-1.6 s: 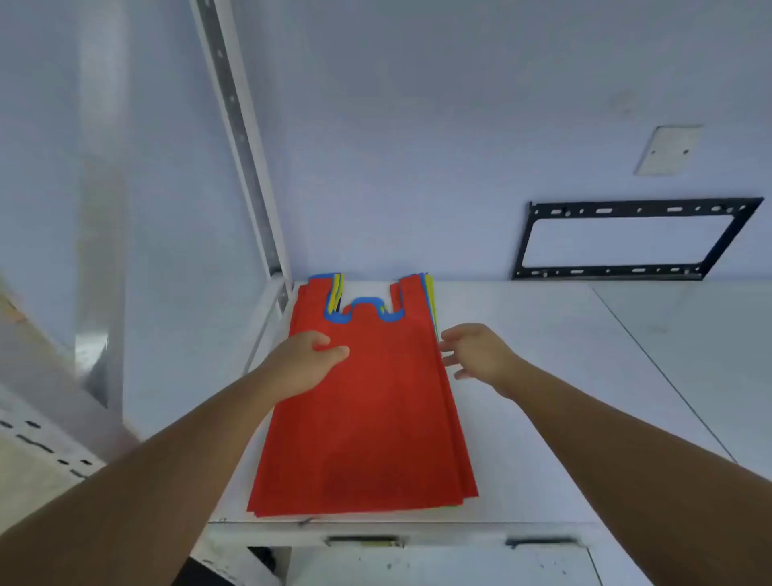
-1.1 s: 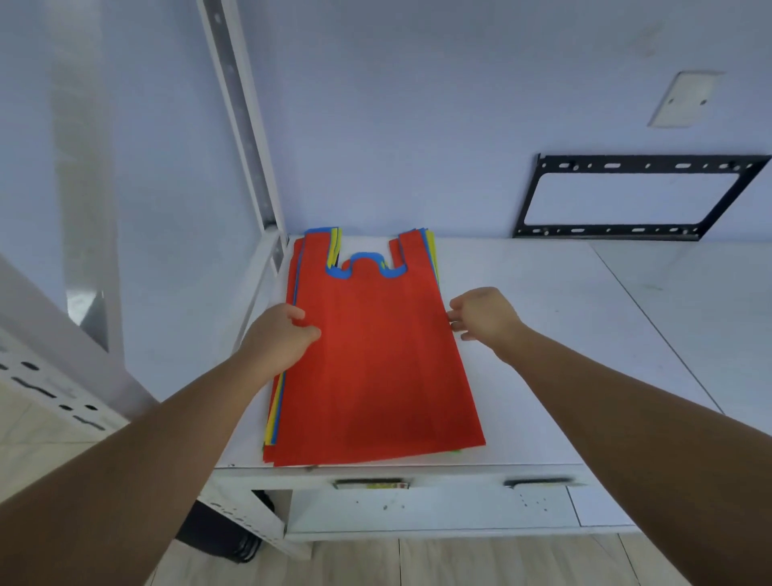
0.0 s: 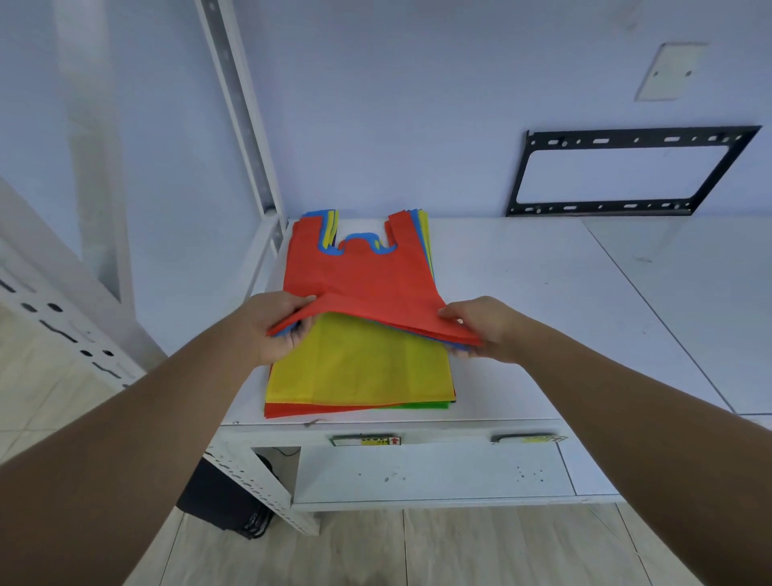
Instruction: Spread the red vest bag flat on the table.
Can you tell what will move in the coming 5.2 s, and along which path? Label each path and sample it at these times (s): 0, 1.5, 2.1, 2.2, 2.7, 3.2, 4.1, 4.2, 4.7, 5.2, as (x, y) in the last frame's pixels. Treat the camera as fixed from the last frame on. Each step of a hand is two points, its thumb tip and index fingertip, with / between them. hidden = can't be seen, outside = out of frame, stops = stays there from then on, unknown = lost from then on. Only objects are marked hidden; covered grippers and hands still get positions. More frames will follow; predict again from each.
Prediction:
red vest bag: (364, 288) (353, 285) (370, 295) (372, 298) (425, 294) (544, 325) (598, 147) (579, 178) (546, 318) (540, 316)
blue vest bag: (456, 346) (359, 314) stops
left hand: (318, 299)/(319, 301) (427, 363)/(405, 318) (278, 284)/(315, 338) (297, 288)/(315, 324) (369, 318)/(378, 304) (492, 346)/(493, 338) (527, 173)/(534, 138) (515, 214)/(512, 188) (497, 343)/(490, 334) (460, 326)/(444, 312)
right hand: (439, 314)/(441, 320) (431, 306)/(419, 310) (449, 322)/(447, 336) (449, 326)/(444, 340) (497, 293)/(488, 299) (621, 336)/(611, 337) (686, 174)/(685, 176) (666, 213)/(663, 217) (627, 340)/(623, 349) (537, 327)/(528, 327)

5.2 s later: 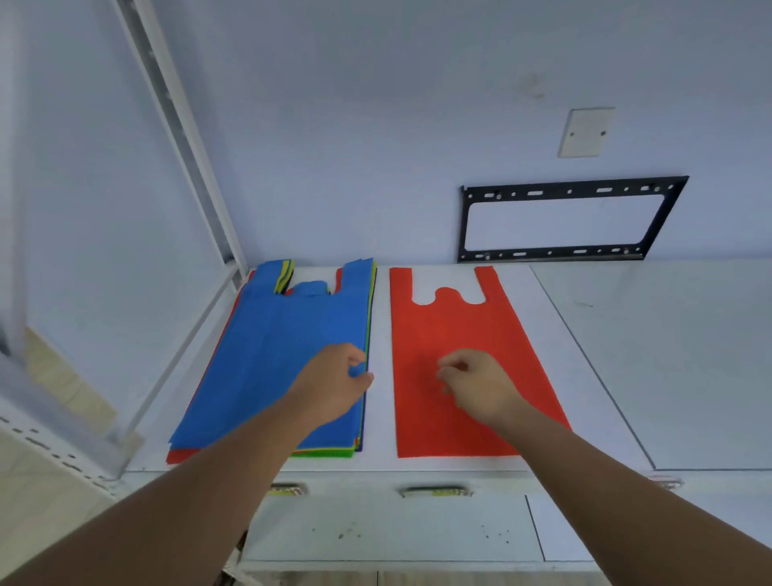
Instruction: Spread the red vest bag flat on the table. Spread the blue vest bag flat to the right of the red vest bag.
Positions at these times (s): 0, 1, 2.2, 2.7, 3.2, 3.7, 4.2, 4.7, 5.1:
blue vest bag: (287, 360) (287, 360) (279, 354) (285, 353) (280, 341) (290, 360) (292, 372) (307, 360) (453, 319)
left hand: (370, 372)/(361, 358) (316, 443)/(320, 399) (305, 405)/(293, 414) (268, 389)/(264, 403) (237, 389)/(260, 392) (205, 378)/(228, 398) (214, 380)/(217, 394) (229, 356)/(223, 378) (378, 315)/(385, 327)
right hand: (445, 373)/(436, 373) (351, 413)/(340, 405) (345, 428)/(359, 412) (329, 409)/(330, 418) (325, 388)/(319, 393) (342, 405)/(342, 421) (338, 381)/(340, 394) (358, 351)/(362, 371) (520, 290)/(536, 308)

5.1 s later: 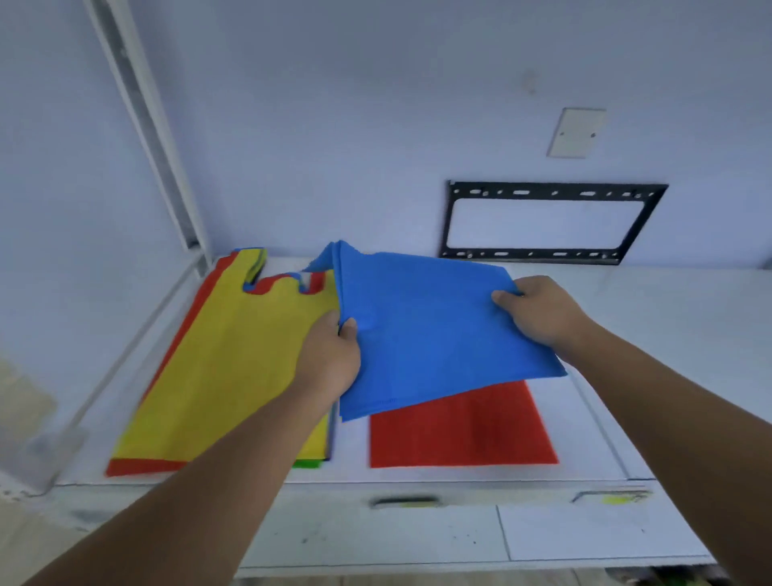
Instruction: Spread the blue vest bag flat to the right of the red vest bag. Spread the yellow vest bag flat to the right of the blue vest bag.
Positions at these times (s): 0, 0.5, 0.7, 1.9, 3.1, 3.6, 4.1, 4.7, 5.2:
blue vest bag: (428, 320) (598, 383) (600, 353) (585, 360) (590, 369) stops
left hand: (348, 315)/(356, 327) (528, 381)/(530, 395) (531, 348)/(537, 360) (520, 359)/(519, 358) (484, 375)/(463, 355) (277, 438)/(267, 388) (262, 443)/(267, 415) (269, 447)/(259, 432) (271, 453)/(266, 428)
right hand: (498, 294)/(514, 313) (672, 393)/(664, 407) (668, 357)/(659, 365) (652, 371)/(655, 390) (560, 371)/(559, 364) (353, 416)/(326, 413) (329, 416)/(315, 409) (332, 422)/(310, 419) (324, 421)/(306, 410)

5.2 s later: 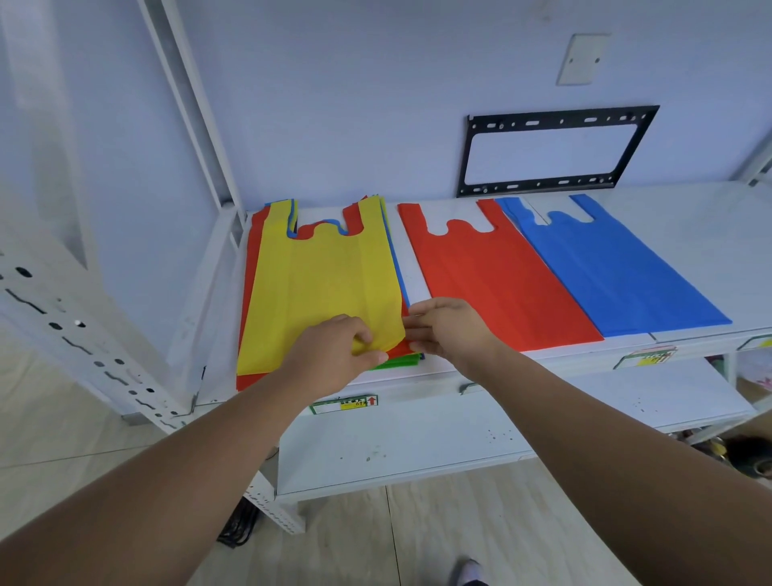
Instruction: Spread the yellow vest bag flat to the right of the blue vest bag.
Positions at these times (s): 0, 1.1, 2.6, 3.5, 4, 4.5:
yellow vest bag: (323, 290) (322, 286) (484, 224) (766, 150) outside outside
left hand: (386, 353)/(370, 339) (383, 340)/(374, 372) (407, 210)/(405, 220) (734, 93)/(723, 106) (749, 108)/(743, 109) (712, 272)/(723, 275)
right hand: (426, 322)/(409, 315) (390, 309)/(383, 317) (552, 218)/(549, 228) outside outside outside

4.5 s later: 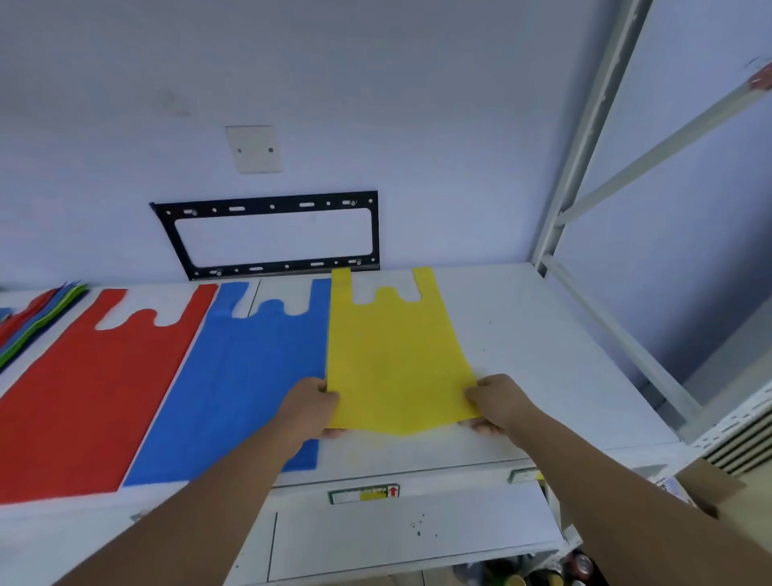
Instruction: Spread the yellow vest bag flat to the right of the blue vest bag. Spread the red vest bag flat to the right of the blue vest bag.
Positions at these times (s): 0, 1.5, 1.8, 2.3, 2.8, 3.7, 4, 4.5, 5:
yellow vest bag: (392, 356) (255, 353) stops
red vest bag: (24, 317) (24, 317) (24, 317) outside outside outside outside outside (37, 313)
left hand: (335, 394)/(341, 400) outside outside outside outside outside outside outside outside
right hand: (477, 401)/(467, 409) outside outside outside outside outside outside outside (95, 337)/(100, 337)

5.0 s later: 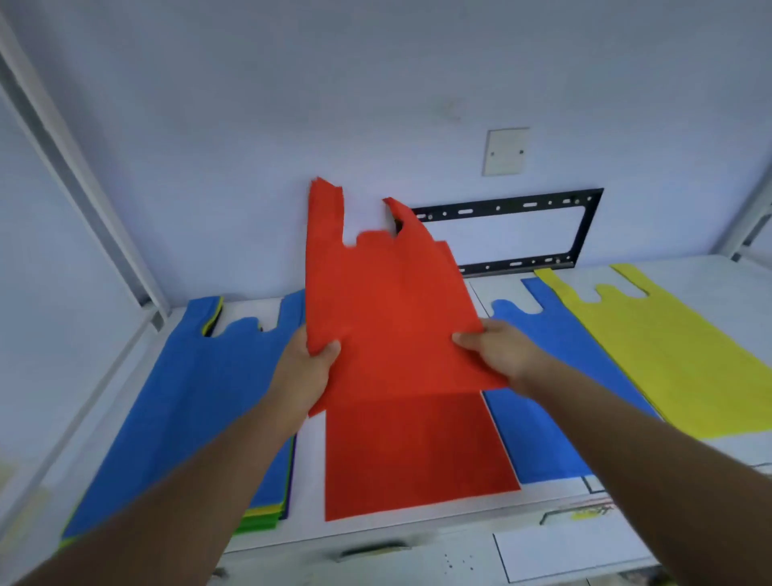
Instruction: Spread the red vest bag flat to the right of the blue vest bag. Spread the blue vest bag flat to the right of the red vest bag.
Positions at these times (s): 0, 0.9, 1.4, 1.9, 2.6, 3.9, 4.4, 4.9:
red vest bag: (392, 317) (406, 408) (402, 403) stops
blue vest bag: (199, 411) (199, 411) (199, 411) (199, 411) (192, 408) (185, 406) (198, 408) (227, 433)
left hand: (339, 341)/(335, 324) (344, 409)/(350, 425) (286, 432)/(275, 418) (228, 515)/(238, 461) (215, 482)/(196, 499) (206, 463)/(194, 470) (153, 547)/(197, 508) (128, 452)/(146, 465)
right hand: (453, 338)/(447, 337) (471, 405)/(478, 423) (377, 396)/(368, 395) (306, 459)/(281, 459) (261, 464)/(262, 482) (246, 429)/(249, 465) (249, 442)/(230, 447) (266, 462)/(275, 467)

